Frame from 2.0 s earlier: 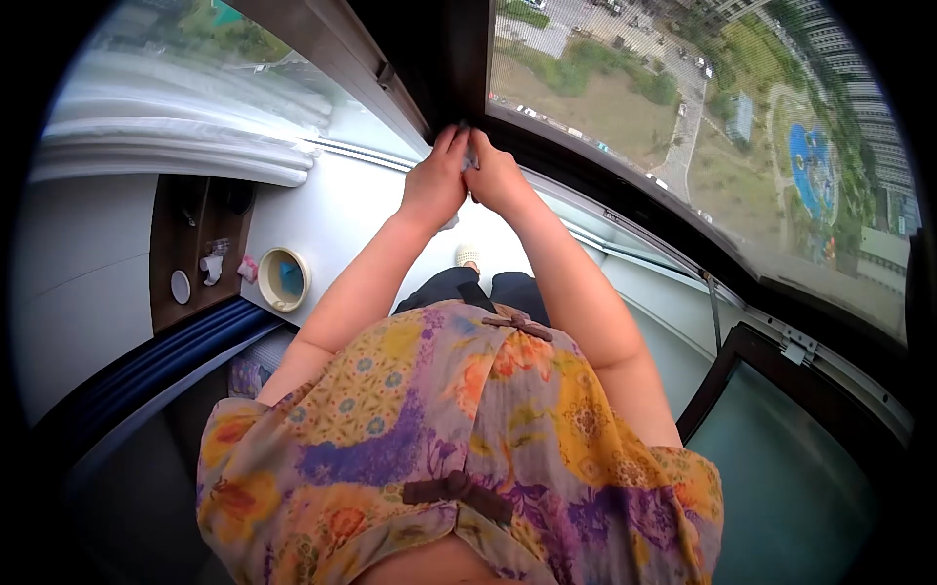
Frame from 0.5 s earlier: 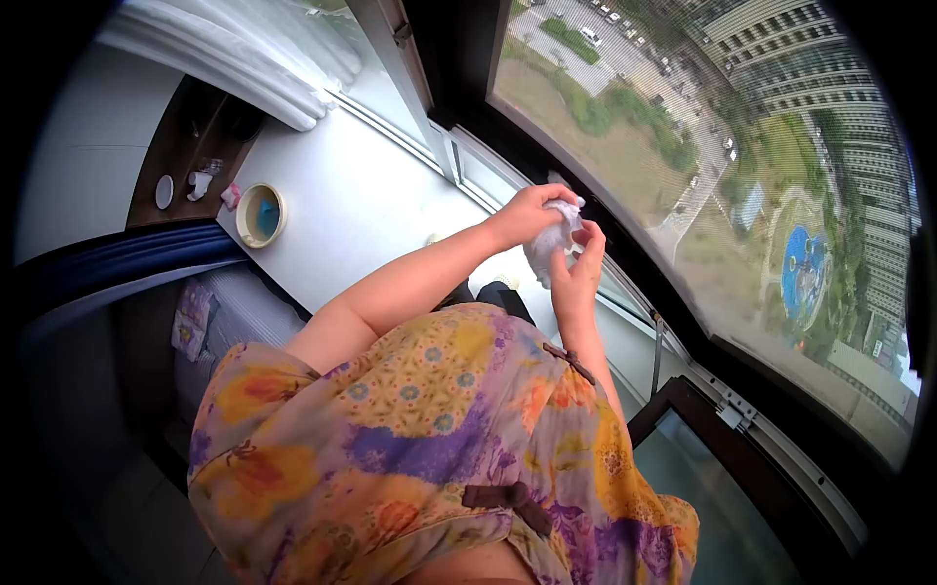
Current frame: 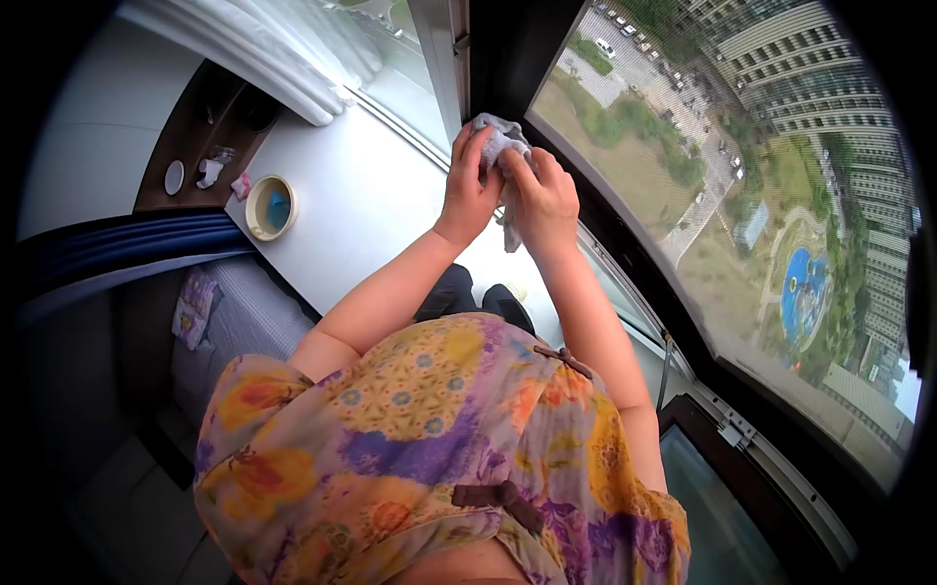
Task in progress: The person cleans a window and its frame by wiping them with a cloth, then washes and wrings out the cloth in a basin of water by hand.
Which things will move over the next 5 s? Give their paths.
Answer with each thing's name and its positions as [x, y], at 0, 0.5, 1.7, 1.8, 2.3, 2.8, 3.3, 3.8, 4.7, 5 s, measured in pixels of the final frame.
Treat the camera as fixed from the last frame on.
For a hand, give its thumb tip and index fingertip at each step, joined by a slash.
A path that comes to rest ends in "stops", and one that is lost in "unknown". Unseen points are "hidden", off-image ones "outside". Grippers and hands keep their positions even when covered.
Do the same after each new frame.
white cleaning towel: [502, 146] [481, 141] [492, 68] [492, 113] [816, 202] [359, 258] [219, 273] [205, 247] [269, 212] [276, 206]
left hand: [489, 163]/[484, 128] [479, 148]/[479, 122] [487, 113]/[485, 74] [475, 122]/[485, 94] unknown
right hand: [512, 172]/[505, 144] [492, 181]/[493, 143] [495, 130]/[505, 90] [510, 147]/[514, 118] [910, 330]/[909, 284] [629, 301]/[547, 211] [229, 271]/[231, 260] [178, 236]/[181, 240] [278, 200]/[273, 188] [283, 197]/[281, 188]

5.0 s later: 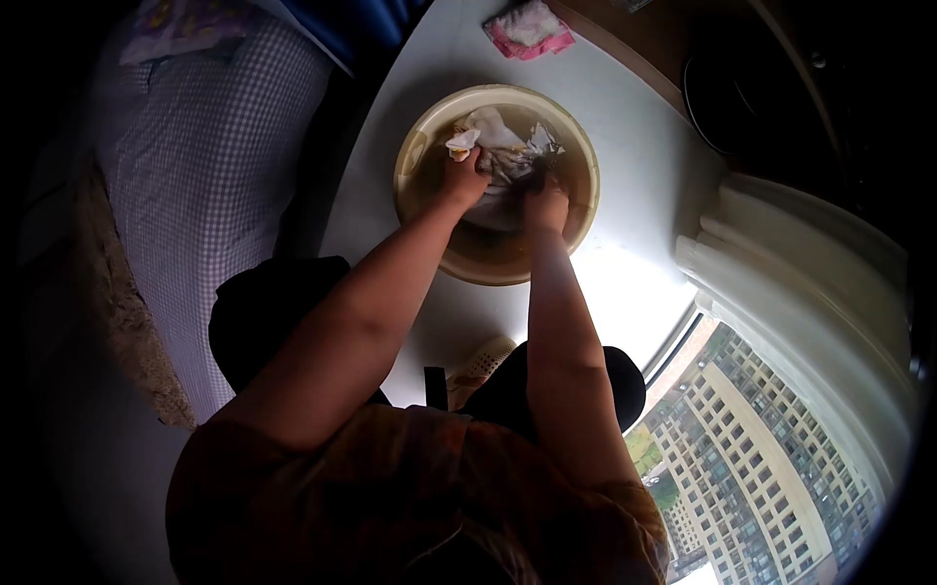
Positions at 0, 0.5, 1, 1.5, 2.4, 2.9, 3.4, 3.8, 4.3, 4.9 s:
white cleaning towel: [501, 158] [479, 180] [498, 153] [480, 163] [466, 180] [499, 168] [476, 167] [513, 190] [550, 189] [529, 194]
left hand: [489, 172]/[474, 141] [469, 157]/[501, 153] [468, 152]/[454, 139] [466, 144]/[496, 141] [458, 153]/[484, 154] [463, 141]/[459, 126] [467, 152]/[491, 149] [478, 149]/[488, 132] [536, 199]/[551, 175] [514, 162]/[529, 158]
right hand: [533, 188]/[552, 169] [428, 222]/[444, 202] [531, 176]/[551, 171] [441, 196]/[455, 181] [425, 238]/[439, 195] [539, 174]/[558, 165] [432, 219]/[448, 195] [568, 184]/[559, 192] [576, 202]/[577, 157] [584, 186]/[595, 145]

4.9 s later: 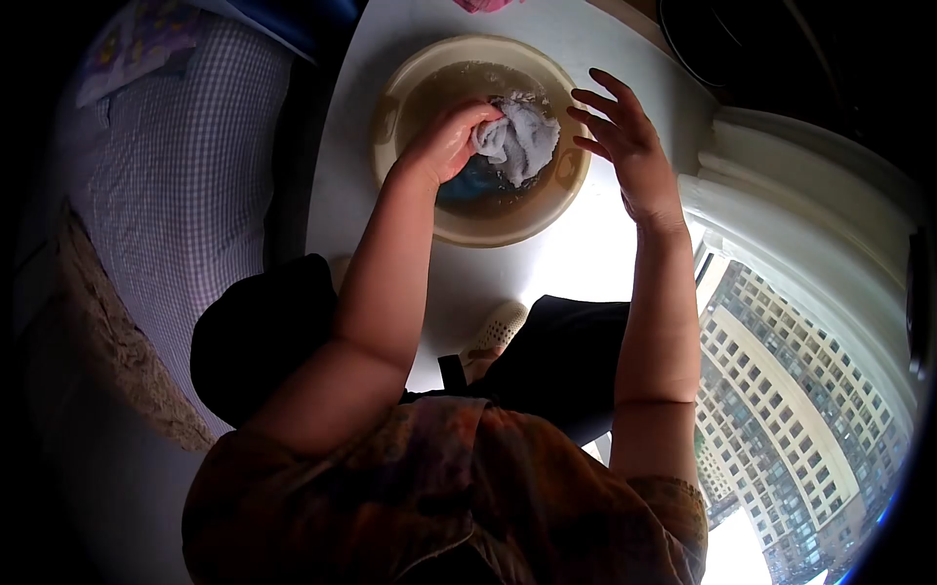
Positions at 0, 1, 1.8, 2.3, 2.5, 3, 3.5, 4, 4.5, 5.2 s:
white cleaning towel: [517, 140] [504, 136] [484, 137] [462, 132] [464, 131] [467, 131] [496, 133] [465, 147] [458, 149] [479, 135]
small blue cloth: [468, 183] [468, 183] [468, 183] [468, 183] [468, 183] [468, 183] [468, 183] [468, 183] [442, 141] [418, 104]
left hand: [495, 109]/[511, 103] [482, 88]/[498, 88] [465, 86]/[487, 90] [444, 75]/[457, 80] [449, 77]/[457, 77] [457, 85]/[462, 81] [498, 121]/[499, 107] [442, 130]/[442, 113] [450, 126]/[465, 116] [427, 103]/[420, 92]
right hand: [577, 119]/[581, 77] [553, 117]/[548, 110] [540, 143]/[549, 138] [693, 125]/[700, 130] [717, 160]/[726, 168] [709, 158]/[725, 138] [603, 102]/[572, 101] [483, 171]/[500, 126] [415, 197]/[422, 165] [500, 144]/[528, 130]

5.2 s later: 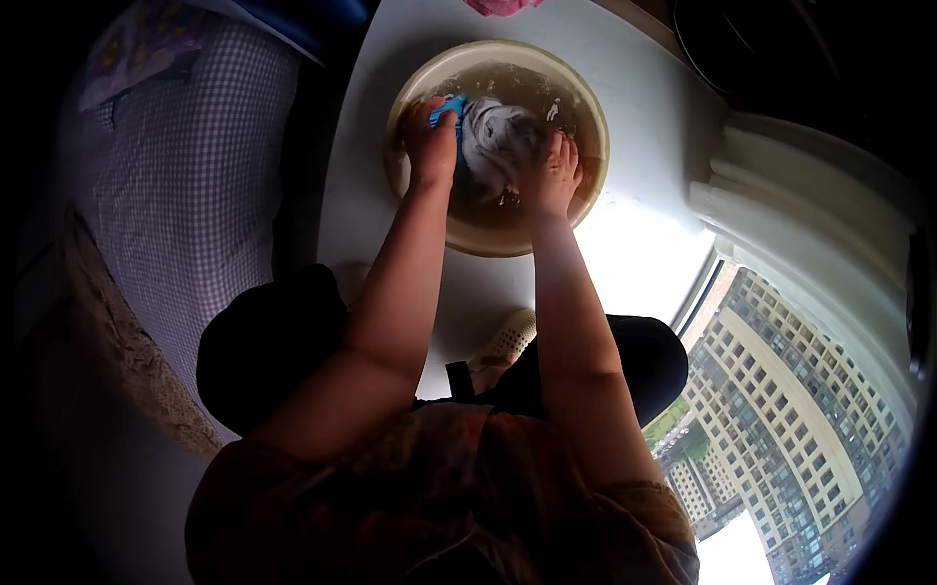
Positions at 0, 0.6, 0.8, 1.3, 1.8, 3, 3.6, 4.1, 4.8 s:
white cleaning towel: [501, 143] [512, 146] [520, 179] [561, 163] [530, 163] [552, 149] [499, 132] [502, 147] [506, 137]
small blue cloth: [448, 113] [470, 109] stops
left hand: [448, 109]/[441, 97] [484, 134]/[509, 134] [497, 130]/[512, 134] [527, 178]/[536, 152] [505, 129]/[519, 135] [474, 121]/[479, 114] [462, 123]/[451, 122] [471, 133]/[499, 131] [479, 121]/[492, 127]
right hand: [521, 152]/[549, 138] [478, 170]/[495, 153] [529, 135]/[526, 132] [595, 134]/[588, 105] [563, 143]/[547, 164] [628, 147]/[649, 122] [519, 140]/[540, 123] [453, 185]/[469, 161] [487, 184]/[503, 158]

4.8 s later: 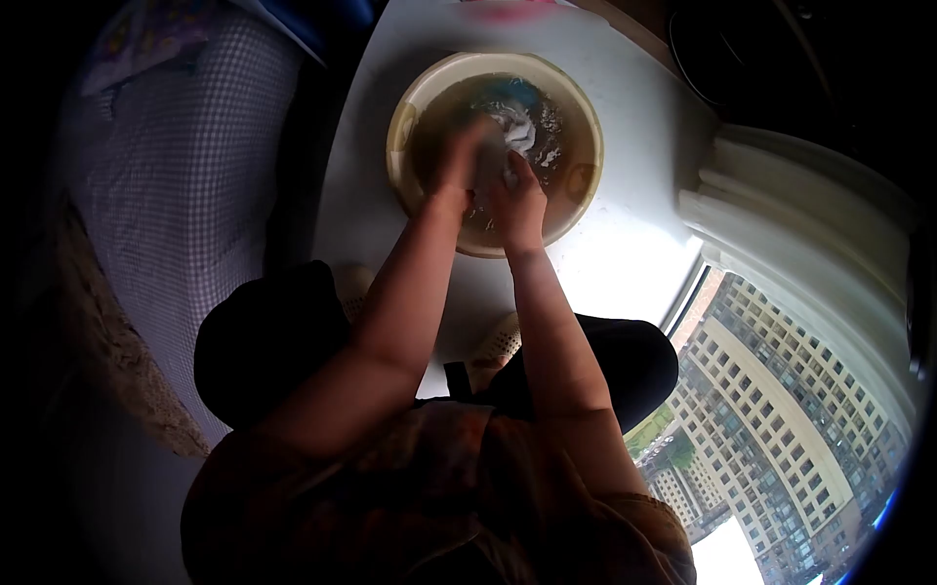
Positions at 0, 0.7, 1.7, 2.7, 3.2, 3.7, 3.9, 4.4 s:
white cleaning towel: [505, 142] [503, 154] [528, 150] [517, 142] [512, 151] [488, 160] [493, 164] [484, 139]
left hand: [479, 125]/[491, 132] [480, 132]/[489, 118] [491, 115]/[501, 110] [449, 72]/[451, 67] [474, 133]/[475, 139] [471, 145]/[492, 142] [477, 144]/[489, 140] [462, 139]/[455, 141]
right hand: [487, 187]/[503, 162] [531, 182]/[542, 157] [582, 128]/[564, 127] [556, 141]/[570, 132] [559, 162]/[549, 158] [447, 191]/[467, 167] [520, 146]/[527, 147] [508, 170]/[520, 158]

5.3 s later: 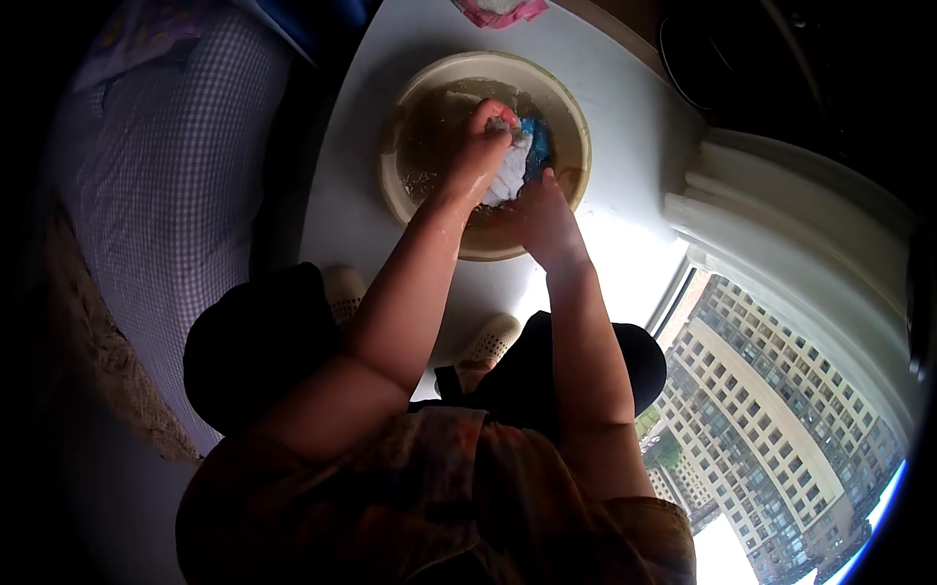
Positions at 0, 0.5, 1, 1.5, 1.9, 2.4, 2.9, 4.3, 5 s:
white cleaning towel: [505, 165] [514, 177] [498, 185] [539, 161] [529, 202] [478, 177] [451, 146] [510, 223] [536, 159]
small blue cloth: [536, 142] [536, 142] [536, 142] [536, 142] [536, 142] [536, 142] [536, 142] [578, 165] [487, 206]
left hand: [513, 149]/[525, 130] [508, 147]/[503, 102] [508, 148]/[508, 142] [484, 106]/[518, 93] [549, 168]/[537, 165] [461, 122]/[453, 127] [429, 98]/[419, 100] [519, 167]/[532, 163] [525, 114]/[527, 96]
right hand: [553, 166]/[523, 164] [542, 172]/[537, 147] [480, 190]/[504, 163] [547, 187]/[526, 158] [498, 224]/[490, 197] [495, 175]/[475, 161] [504, 172]/[526, 147] [552, 143]/[539, 147] [569, 138]/[537, 125]

